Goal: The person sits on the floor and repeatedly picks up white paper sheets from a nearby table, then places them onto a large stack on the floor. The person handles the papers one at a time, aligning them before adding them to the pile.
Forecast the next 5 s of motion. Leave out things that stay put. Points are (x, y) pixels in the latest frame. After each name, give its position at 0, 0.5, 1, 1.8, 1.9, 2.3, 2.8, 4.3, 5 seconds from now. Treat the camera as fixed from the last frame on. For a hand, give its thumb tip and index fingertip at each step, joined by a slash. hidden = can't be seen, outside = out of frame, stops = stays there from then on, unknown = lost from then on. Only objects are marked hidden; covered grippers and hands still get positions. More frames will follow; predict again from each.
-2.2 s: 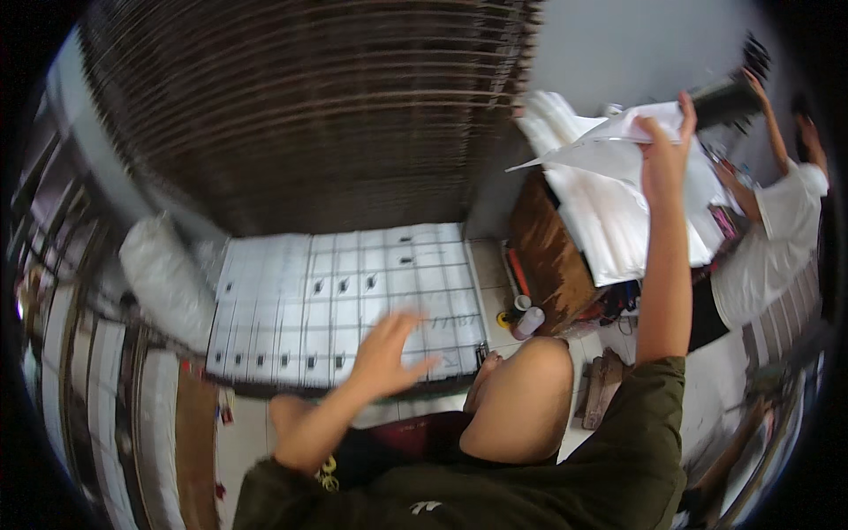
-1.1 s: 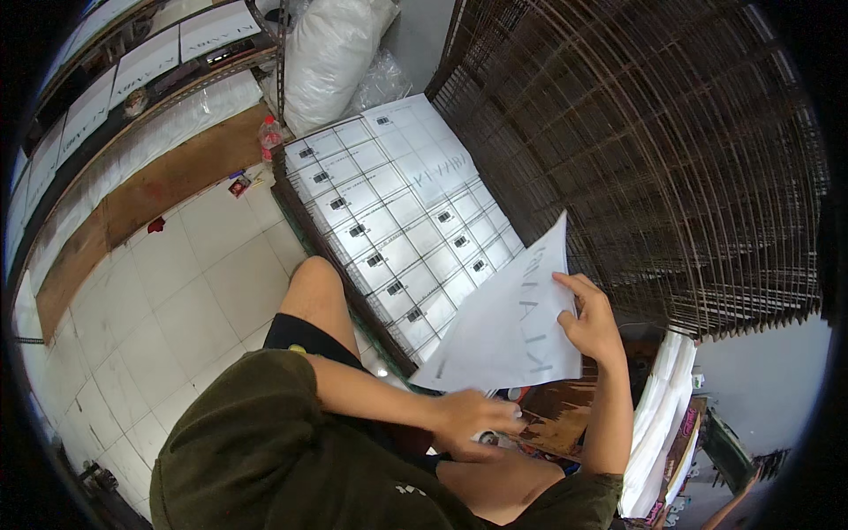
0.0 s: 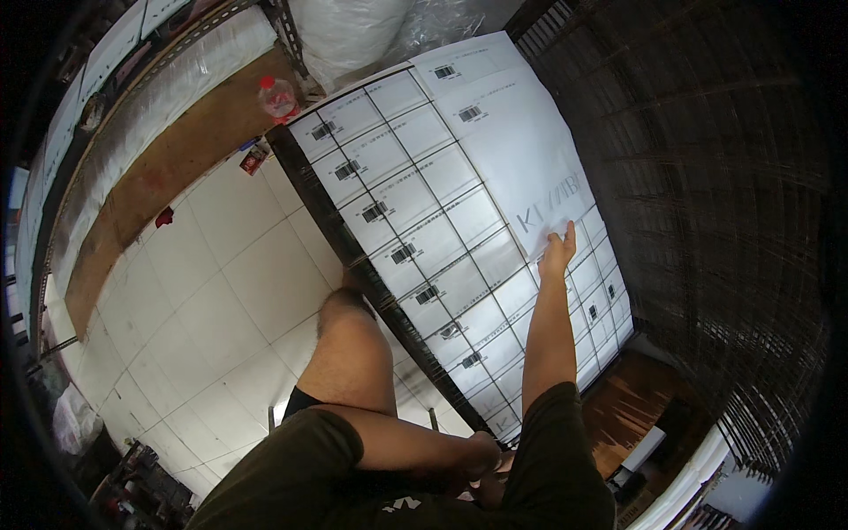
white sheet printed KLAMBY: (517, 156) (518, 149) (519, 135) stops
white sheet printed KLAMBY: hidden hidden hidden hidden hidden hidden hidden (647, 521) (544, 183)
left hand: (465, 483)/(476, 468) (466, 484)/(474, 468) (457, 477)/(460, 455) (435, 480)/(447, 448) (435, 485)/(439, 458) (432, 415)/(426, 396) (423, 413)/(419, 394) (439, 439)/(435, 422) (463, 494)/(461, 473)
right hand: (550, 236)/(570, 221) (555, 224)/(577, 215) (523, 369)/(524, 342) outside outside outside outside (723, 511)/(759, 473) (611, 295)/(631, 267)

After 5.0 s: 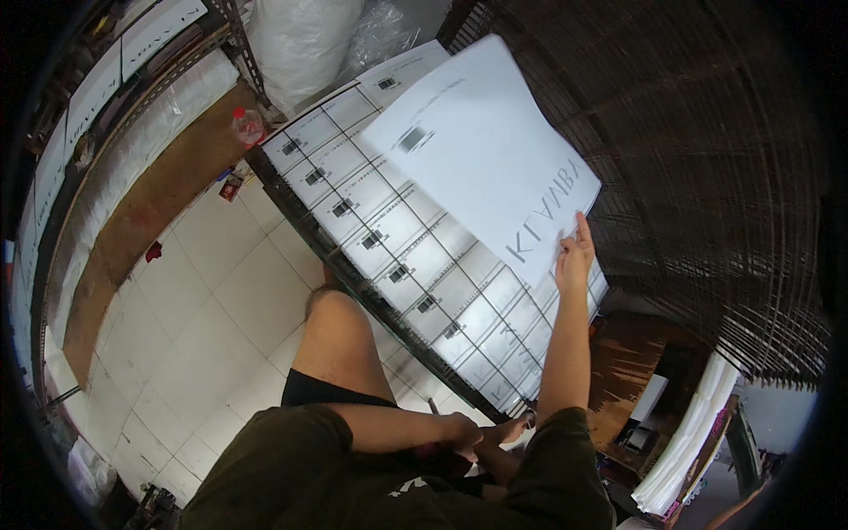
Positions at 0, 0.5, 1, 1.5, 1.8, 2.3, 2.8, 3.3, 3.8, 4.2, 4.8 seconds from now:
left hand: (471, 462)/(466, 444) (477, 463)/(471, 448) (481, 466)/(472, 449) (477, 464)/(476, 447) (475, 463)/(469, 445) (454, 440)/(447, 418) (447, 402)/(445, 386) (445, 402)/(443, 388) (433, 396)/(430, 382) (427, 393)/(424, 376) (435, 394)/(433, 376)
right hand: (565, 243)/(578, 215) (534, 228)/(547, 212) (530, 222)/(543, 204) (533, 228)/(550, 215) (518, 253)/(527, 230) (557, 389)/(550, 369) (698, 482)/(707, 475) (696, 472)/(689, 468) (691, 467)/(687, 462) (695, 470)/(686, 469) (712, 458)/(705, 459)

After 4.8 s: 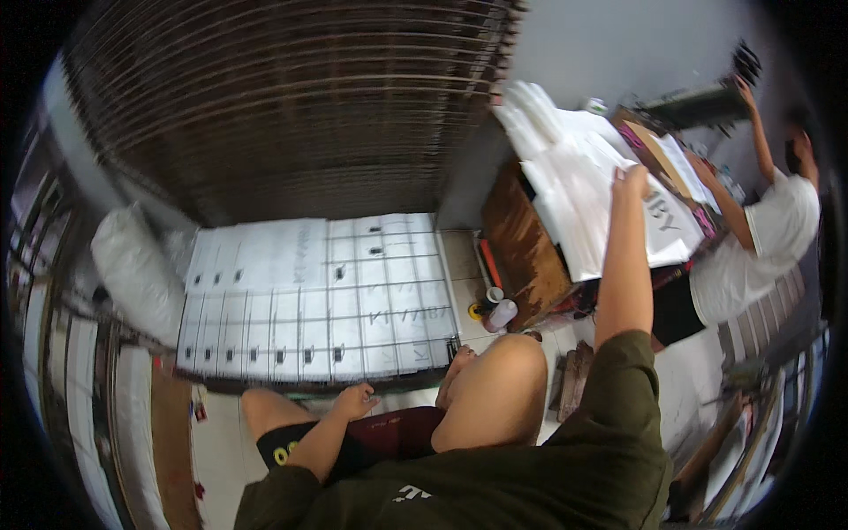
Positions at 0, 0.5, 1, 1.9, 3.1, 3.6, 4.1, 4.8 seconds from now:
white sheet printed KLAMBY: (649, 215) (464, 169) (296, 275) (316, 256) (310, 258) (301, 255) stops
left hand: (378, 401)/(369, 393) (394, 410)/(385, 403) (405, 420)/(400, 420) (432, 427)/(431, 423) (421, 424)/(421, 420) (433, 426)/(432, 413) (395, 406)/(385, 398) (384, 411)/(374, 400)
right hand: (634, 159)/(638, 169) (489, 95)/(475, 59) (302, 224)/(271, 216) (365, 263)/(363, 243) (361, 262)/(359, 246) (359, 293)/(345, 286) (409, 315)/(388, 284) (475, 279)/(487, 281)

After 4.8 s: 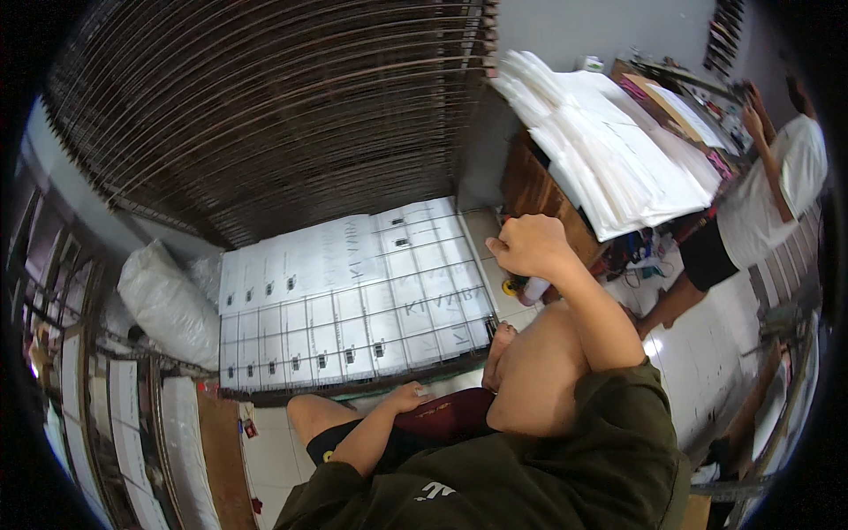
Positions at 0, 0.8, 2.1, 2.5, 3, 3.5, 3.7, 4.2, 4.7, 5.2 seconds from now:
white sheet printed KLAMBY: hidden hidden (330, 261) (288, 281) (337, 255) (350, 262) (350, 262) (346, 255) stops
left hand: (430, 398)/(419, 389) (410, 393)/(400, 386) (464, 440)/(460, 427) (462, 416)/(464, 409) (452, 402)/(453, 403) (452, 402)/(457, 402) (455, 403)/(461, 402) (454, 406)/(456, 402) (455, 403)/(450, 384) (445, 397)/(439, 378)
right hand: (497, 251)/(510, 251) (660, 111)/(661, 114) (369, 208)/(334, 206) (348, 232)/(314, 232) (410, 249)/(405, 230) (411, 251)/(407, 235) (410, 253)/(406, 236) (413, 257)/(411, 235) (433, 245)/(415, 226) (515, 203)/(508, 181)

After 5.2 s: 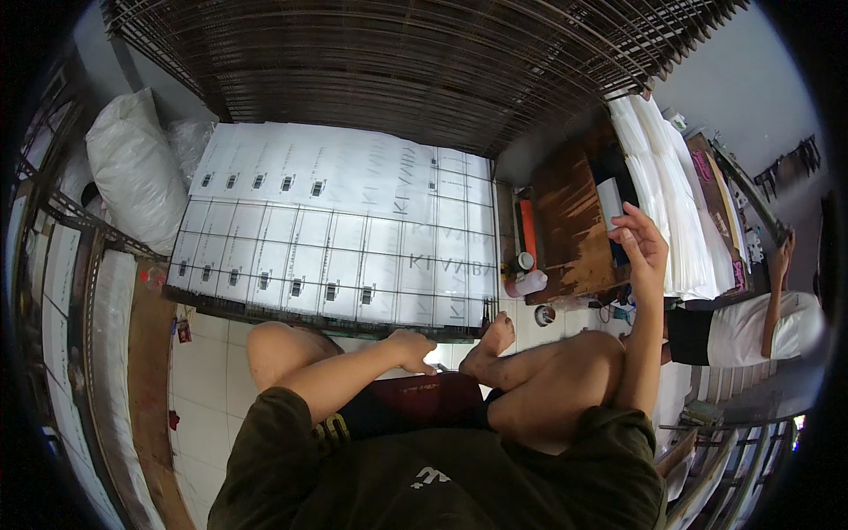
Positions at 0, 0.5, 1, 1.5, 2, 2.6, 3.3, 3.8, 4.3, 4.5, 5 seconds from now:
white sheet printed KLAMBY: hidden hidden hidden (669, 184) (470, 218) (421, 305) (353, 184) (398, 185) stops
left hand: (432, 376)/(428, 350) (430, 260)/(412, 222) (422, 251)/(402, 216) (500, 265)/(491, 237) (524, 184)/(523, 181) (452, 272)/(455, 256) (428, 388)/(419, 371) (436, 375)/(429, 371) stops
right hand: (625, 232)/(625, 206) (710, 247)/(720, 230) (753, 281)/(741, 293) (719, 241)/(723, 221) (551, 273)/(560, 227) (525, 235)/(524, 221) (472, 156)/(444, 135) (473, 203)/(474, 187) (464, 201)/(465, 186) (465, 198)/(468, 183) (467, 199)/(473, 181)

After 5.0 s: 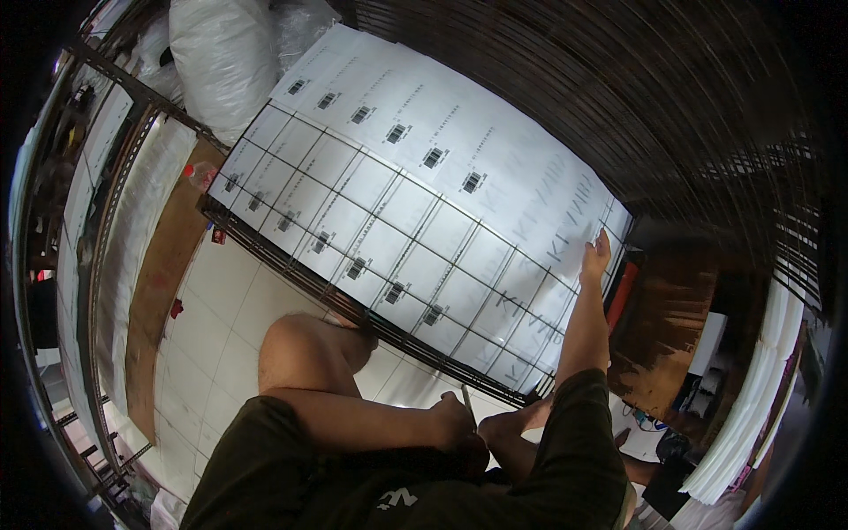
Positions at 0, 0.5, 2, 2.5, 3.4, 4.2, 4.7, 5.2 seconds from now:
left hand: (457, 441)/(450, 430) (455, 443)/(458, 421) (455, 438)/(446, 414) (456, 436)/(449, 410) (461, 444)/(458, 416) (461, 448)/(459, 419) (457, 443)/(458, 413) (464, 442)/(465, 411)
right hand: (589, 246)/(604, 229) (625, 279)/(619, 249) unknown

